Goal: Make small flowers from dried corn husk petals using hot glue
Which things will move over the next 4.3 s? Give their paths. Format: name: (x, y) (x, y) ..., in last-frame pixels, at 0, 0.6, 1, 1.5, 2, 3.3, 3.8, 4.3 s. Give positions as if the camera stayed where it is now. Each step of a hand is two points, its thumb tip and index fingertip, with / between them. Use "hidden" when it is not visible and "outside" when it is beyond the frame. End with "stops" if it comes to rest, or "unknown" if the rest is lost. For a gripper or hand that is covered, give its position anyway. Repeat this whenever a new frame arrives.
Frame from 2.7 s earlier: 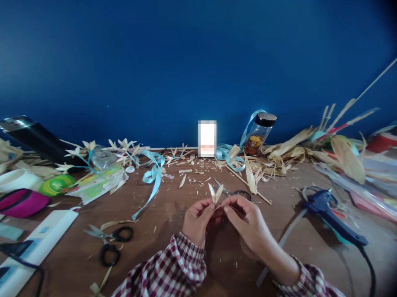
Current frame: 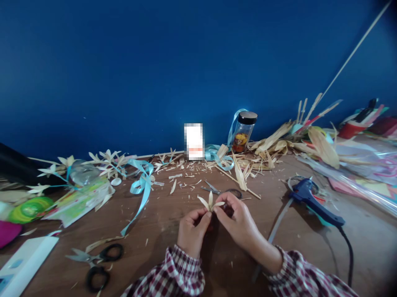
right hand: (218, 207)/(218, 207) (219, 207)/(218, 206) (219, 208)/(218, 206) (216, 208)/(215, 206) (215, 209)/(214, 210) (215, 247)/(203, 246) unknown

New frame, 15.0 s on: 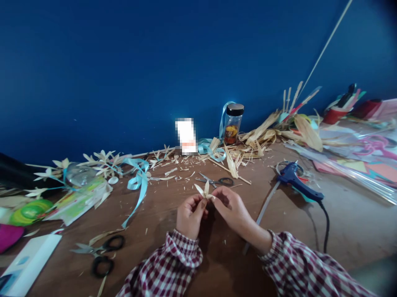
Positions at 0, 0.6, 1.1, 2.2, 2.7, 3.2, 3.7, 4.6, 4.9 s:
small corn husk flower: (205, 192) (194, 189) (201, 192) (210, 194) stops
single corn husk petal: (211, 196) (189, 194) (200, 197) (220, 194) stops

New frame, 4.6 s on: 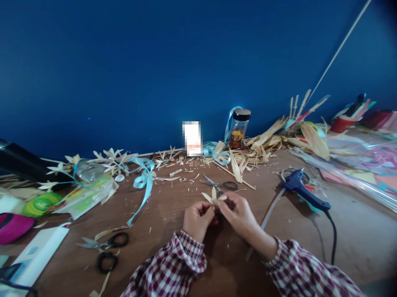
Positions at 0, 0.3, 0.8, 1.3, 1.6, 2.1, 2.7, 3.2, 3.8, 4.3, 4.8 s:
blue hot glue gun: (300, 186) (300, 186) (300, 186) (300, 186) (300, 186) (300, 186) (300, 186) (301, 185) (306, 179) (327, 171) (331, 170)
right hand: (218, 200)/(219, 205) (219, 200)/(219, 205) (217, 201)/(217, 203) (219, 201)/(216, 203) (227, 198)/(224, 200) (238, 197)/(235, 197) (309, 217)/(303, 215) (309, 196)/(308, 188) (316, 191)/(316, 179) (338, 182)/(338, 175) (348, 184)/(335, 188)

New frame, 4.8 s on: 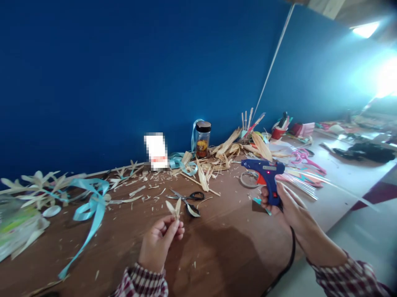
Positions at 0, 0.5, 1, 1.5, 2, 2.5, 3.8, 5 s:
small corn husk flower: (175, 210) (174, 208) (176, 207) (176, 207) (177, 208) (177, 208) (171, 204) (168, 203)
blue hot glue gun: (267, 173) (226, 194) (211, 209) (208, 211) (208, 209) (210, 209) (209, 204) (199, 206)
left hand: (181, 219)/(179, 219) (179, 219)/(177, 222) (178, 218)/(177, 222) (178, 219)/(178, 222) (179, 220)/(178, 223) (179, 219)/(178, 223) (175, 216)/(173, 217) (170, 215)/(169, 220)
right hand: (277, 183)/(270, 188) (239, 207)/(234, 212) (222, 221)/(215, 222) (220, 222)/(215, 226) (219, 222)/(214, 225) (222, 221)/(218, 227) (220, 216)/(213, 218) (210, 218)/(204, 215)

